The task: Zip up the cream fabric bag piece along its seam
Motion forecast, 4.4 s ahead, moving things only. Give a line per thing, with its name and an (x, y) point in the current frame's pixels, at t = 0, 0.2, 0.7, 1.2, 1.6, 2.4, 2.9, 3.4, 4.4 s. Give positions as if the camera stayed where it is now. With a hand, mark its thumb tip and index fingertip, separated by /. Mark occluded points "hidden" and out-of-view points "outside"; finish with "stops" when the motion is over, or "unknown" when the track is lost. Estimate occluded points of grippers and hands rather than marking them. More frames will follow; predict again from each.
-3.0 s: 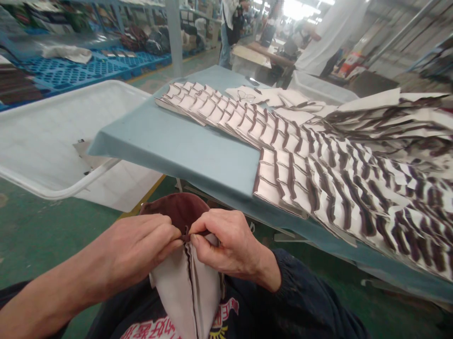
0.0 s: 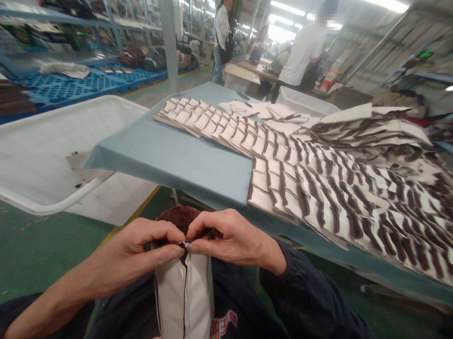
cream fabric bag piece with brown zipper: (184, 281) (184, 279) (179, 278) (182, 270) (178, 281) (171, 287) (172, 289) (170, 289) (165, 288)
left hand: (182, 245)/(177, 260) (180, 244)/(176, 258) (182, 240)/(174, 258) (183, 235)/(173, 255) (183, 244)/(168, 265) (172, 266)/(166, 283) (174, 261)/(170, 283) (172, 255)/(160, 278) (166, 247)/(151, 266)
right hand: (174, 257)/(187, 247) (178, 256)/(186, 248) (184, 243)/(189, 244) (195, 227)/(198, 244) (188, 237)/(194, 250) (187, 274)/(188, 270) (182, 257)/(183, 260) (180, 256)/(183, 258) (182, 246)/(180, 252)

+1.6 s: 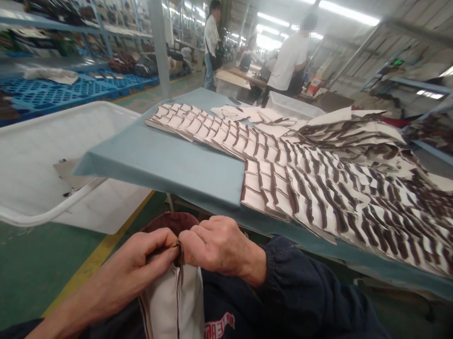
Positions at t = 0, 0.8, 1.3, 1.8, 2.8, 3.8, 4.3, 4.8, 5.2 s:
cream fabric bag piece with brown zipper: (173, 282) (166, 289) (166, 290) (164, 291) (160, 290) (178, 265) (180, 270) (188, 272) (186, 271)
left hand: (178, 246)/(163, 268) (167, 268)/(161, 286) (168, 263)/(165, 284) (166, 257)/(155, 281) (160, 250)/(146, 270) (174, 234)/(159, 257) (171, 245)/(169, 267) (171, 250)/(176, 263) (174, 249)/(168, 271)
right hand: (182, 239)/(188, 252) (181, 275)/(182, 270) (176, 258)/(178, 262) (175, 258)/(178, 260) (176, 248)/(174, 254) (161, 257)/(177, 249) (167, 270)/(184, 256) (177, 266)/(188, 256) (168, 275)/(190, 258)

